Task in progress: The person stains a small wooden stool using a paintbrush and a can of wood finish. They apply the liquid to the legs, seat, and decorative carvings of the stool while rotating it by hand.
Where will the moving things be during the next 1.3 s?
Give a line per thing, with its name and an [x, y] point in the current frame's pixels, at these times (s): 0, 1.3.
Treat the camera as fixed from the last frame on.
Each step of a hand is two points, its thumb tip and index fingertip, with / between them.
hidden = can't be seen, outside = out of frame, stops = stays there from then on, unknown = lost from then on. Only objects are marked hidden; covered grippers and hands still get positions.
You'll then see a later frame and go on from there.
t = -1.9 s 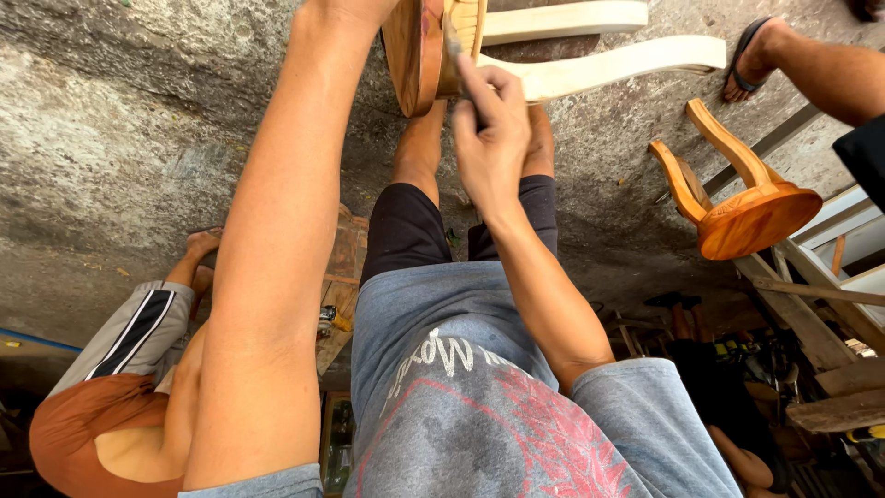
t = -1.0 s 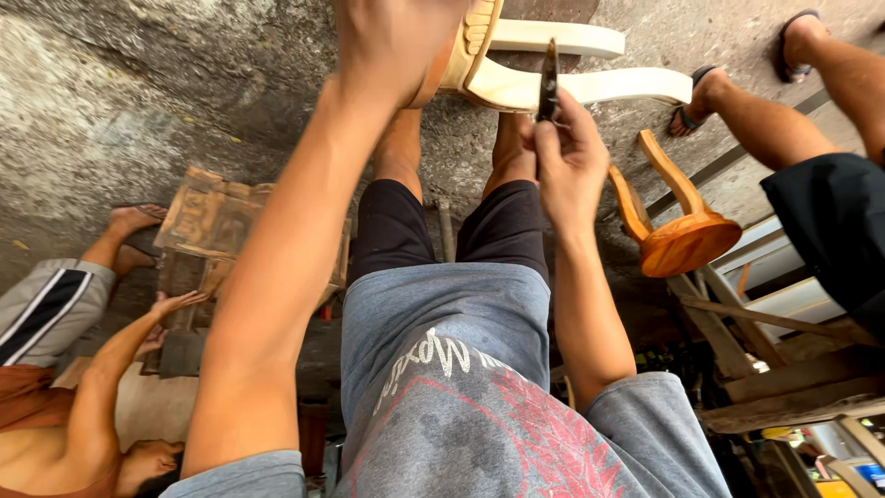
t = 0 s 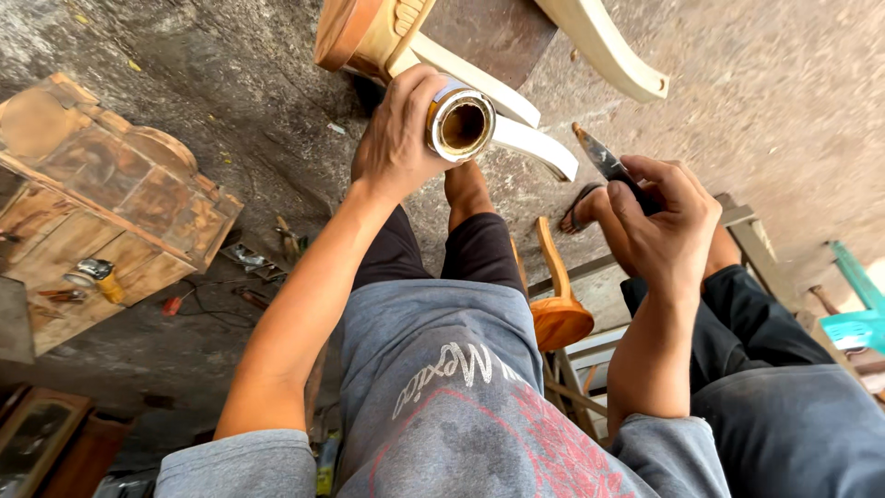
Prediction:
wooden stool with pale curved legs: [436, 41] outside
small yellow can of wood finish: [454, 119] [461, 29]
thin dark-handled applicator tool: [614, 170] [550, 19]
left hand: [479, 148]/[444, 74] [461, 35]/outside
right hand: [613, 182]/[625, 163] [561, 44]/[556, 20]

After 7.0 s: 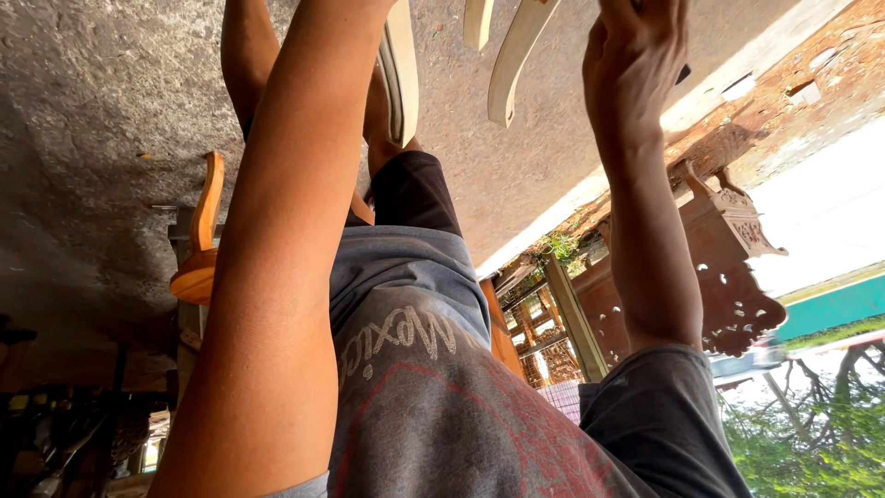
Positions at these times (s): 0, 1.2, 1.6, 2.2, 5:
thin dark-handled applicator tool: [682, 71] [650, 26] [570, 103] [518, 130] hidden
right hand: [626, 13]/outside [618, 18]/[602, 2] [581, 120]/[576, 99] [526, 152]/[528, 127] unknown

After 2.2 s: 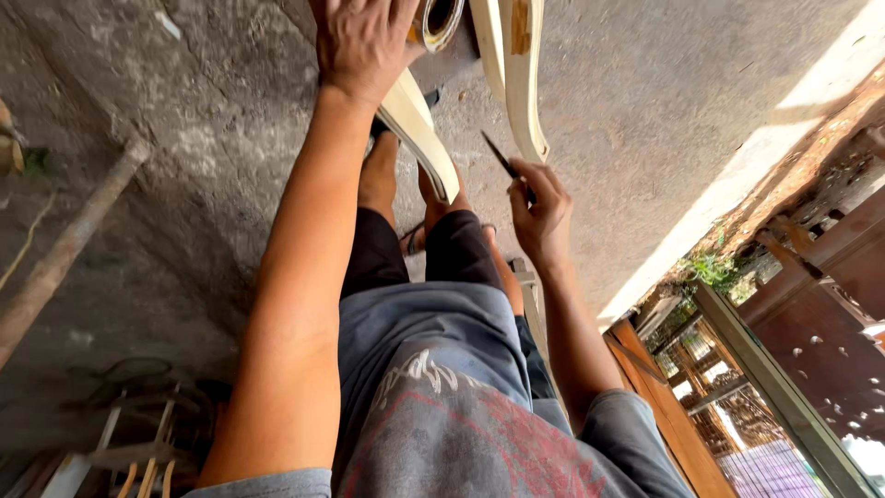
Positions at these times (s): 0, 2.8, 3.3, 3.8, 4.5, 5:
thin dark-handled applicator tool: [507, 166] hidden hidden outside hidden hidden

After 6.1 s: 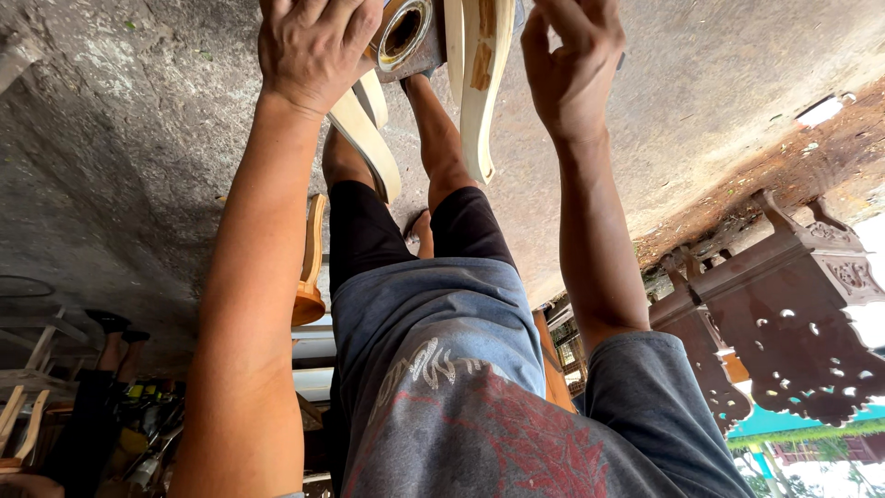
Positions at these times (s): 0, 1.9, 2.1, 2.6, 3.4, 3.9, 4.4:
wooden stool with pale curved legs: [436, 48] [442, 53] [441, 51] [437, 39] [378, 2] outside outside
small yellow can of wood finish: [398, 33] [396, 32] [395, 33] [387, 28] [375, 39] [384, 41] [385, 38]
left hand: [361, 45]/outside [359, 44]/outside [355, 44]/outside [355, 32]/outside [352, 28]/outside [360, 29]/outside [375, 43]/outside
right hand: [545, 5]/outside outside/[560, 10] outside/[543, 12] [532, 4]/outside [420, 13]/outside [440, 14]/outside [455, 11]/outside

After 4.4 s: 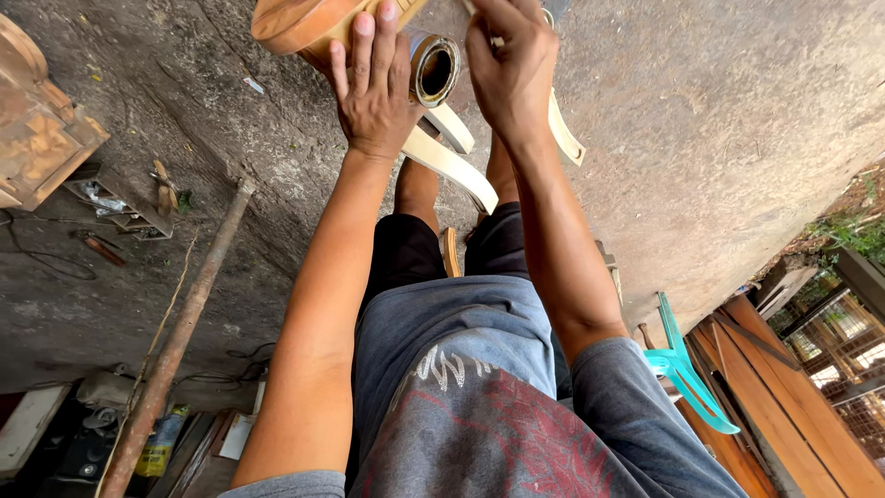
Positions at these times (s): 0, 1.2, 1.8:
right hand: [480, 26]/[479, 12] [465, 1]/[469, 5] [449, 8]/[458, 20]

